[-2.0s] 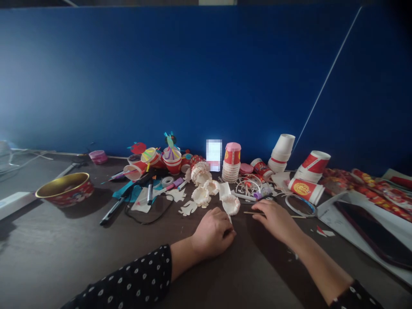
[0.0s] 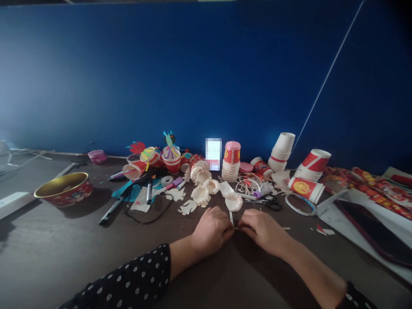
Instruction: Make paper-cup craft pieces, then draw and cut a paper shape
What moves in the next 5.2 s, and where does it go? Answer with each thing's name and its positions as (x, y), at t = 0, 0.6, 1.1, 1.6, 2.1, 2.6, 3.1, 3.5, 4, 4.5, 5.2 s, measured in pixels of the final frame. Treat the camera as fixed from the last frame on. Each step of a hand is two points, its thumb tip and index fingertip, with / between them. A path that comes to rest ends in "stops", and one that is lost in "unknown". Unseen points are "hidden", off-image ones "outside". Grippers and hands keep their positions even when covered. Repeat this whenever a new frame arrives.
left hand: (234, 230)/(230, 233) (230, 232)/(231, 236) (229, 231)/(230, 234) (227, 231)/(230, 233) (227, 232)/(229, 233) (228, 231)/(231, 230) (228, 234)/(229, 239) (228, 235)/(231, 236) (227, 232)/(230, 234) (227, 236)/(229, 235) (230, 238)/(234, 236)

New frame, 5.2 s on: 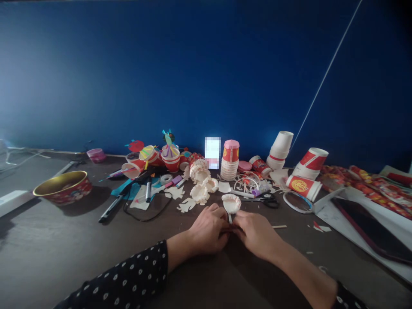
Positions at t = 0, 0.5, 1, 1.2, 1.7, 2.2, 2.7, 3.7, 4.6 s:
left hand: (228, 236)/(233, 233) (229, 234)/(229, 231) (227, 231)/(229, 235) (227, 229)/(229, 233) (226, 228)/(228, 230) (225, 227)/(229, 228) (226, 227)/(227, 231) (223, 230)/(227, 226) (230, 223)/(228, 228)
right hand: (236, 227)/(237, 232) (238, 228)/(238, 235) (239, 227)/(237, 234) (239, 226)/(238, 235) (242, 231)/(235, 237) (238, 231)/(234, 235) (239, 231)/(236, 235) (241, 231)/(236, 236) (250, 228)/(237, 229)

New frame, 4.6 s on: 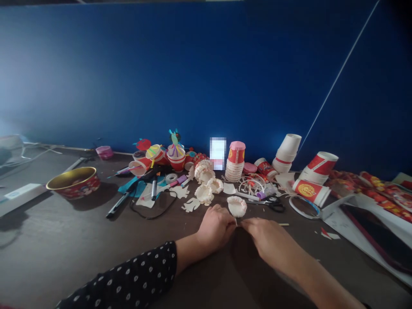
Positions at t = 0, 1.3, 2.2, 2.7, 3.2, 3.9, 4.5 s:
thin wooden stick: (282, 224) (281, 221) (277, 219) (275, 218) (274, 219) (277, 216) (276, 214)
left hand: (234, 225)/(233, 230) (230, 221)/(230, 226) (231, 220)/(228, 227) (231, 218)/(228, 224) (232, 217)/(232, 221) (230, 218)/(231, 221) (234, 220)/(232, 224)
right hand: (256, 231)/(242, 232) (257, 231)/(248, 231) (257, 235)/(241, 222) (255, 232)/(242, 218) (256, 232)/(242, 223) stops

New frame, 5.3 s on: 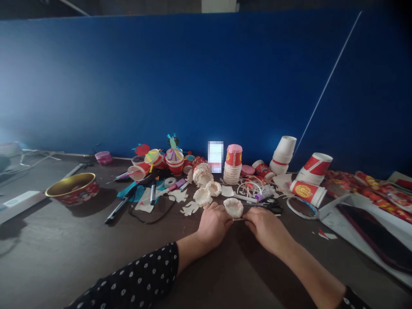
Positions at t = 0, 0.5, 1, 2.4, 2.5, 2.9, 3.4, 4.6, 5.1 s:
thin wooden stick: (277, 215) (241, 219) (260, 212) (283, 216) stops
right hand: (248, 220)/(242, 223) (249, 215)/(248, 224) (264, 208)/(259, 209) (241, 219)/(232, 216) (241, 219)/(233, 217) (240, 217)/(232, 217) (239, 218)/(229, 213) (238, 219)/(233, 223) (236, 219)/(232, 224)

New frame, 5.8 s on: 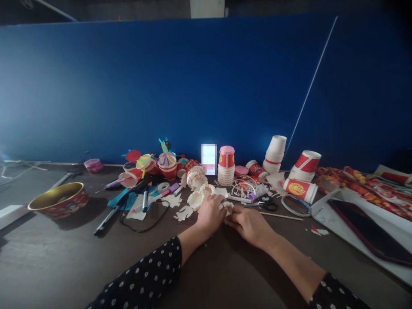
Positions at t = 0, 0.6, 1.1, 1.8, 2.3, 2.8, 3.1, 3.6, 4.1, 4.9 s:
white paper-cup base craft piece: (227, 207) (226, 208) (227, 209) (227, 209) (227, 209) (227, 211) (226, 210) (223, 211) (226, 212) (233, 213)
right hand: (228, 221)/(226, 225) (229, 220)/(226, 224) (229, 220)/(227, 225) (231, 219)/(229, 227) (232, 219)/(230, 226) (233, 220)/(228, 226) (232, 220)/(228, 228) (237, 210)/(230, 204) (231, 210)/(228, 206) (237, 208)/(232, 204)

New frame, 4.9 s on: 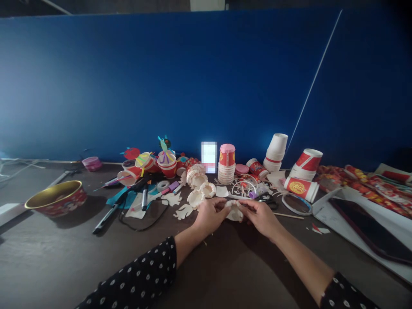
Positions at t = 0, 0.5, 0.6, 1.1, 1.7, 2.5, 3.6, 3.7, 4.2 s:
white rectangular paper piece: (222, 191) (222, 191) (222, 191) (222, 191) (222, 191) (222, 191) (237, 199) (234, 200) (233, 201)
left hand: (229, 208)/(229, 203) (230, 209)/(231, 206) (231, 210)/(232, 207) (229, 212)/(232, 209) (227, 206)/(225, 206) (214, 200)/(220, 193) (233, 210)/(231, 197) (234, 211)/(232, 199) (231, 212)/(232, 203)
right hand: (237, 206)/(233, 203) (235, 209)/(230, 205) (235, 210)/(229, 205) (233, 212)/(227, 208) (243, 201)/(238, 199) (241, 204)/(237, 201) (239, 206)/(242, 211) (239, 207)/(242, 213) (235, 213)/(235, 218)

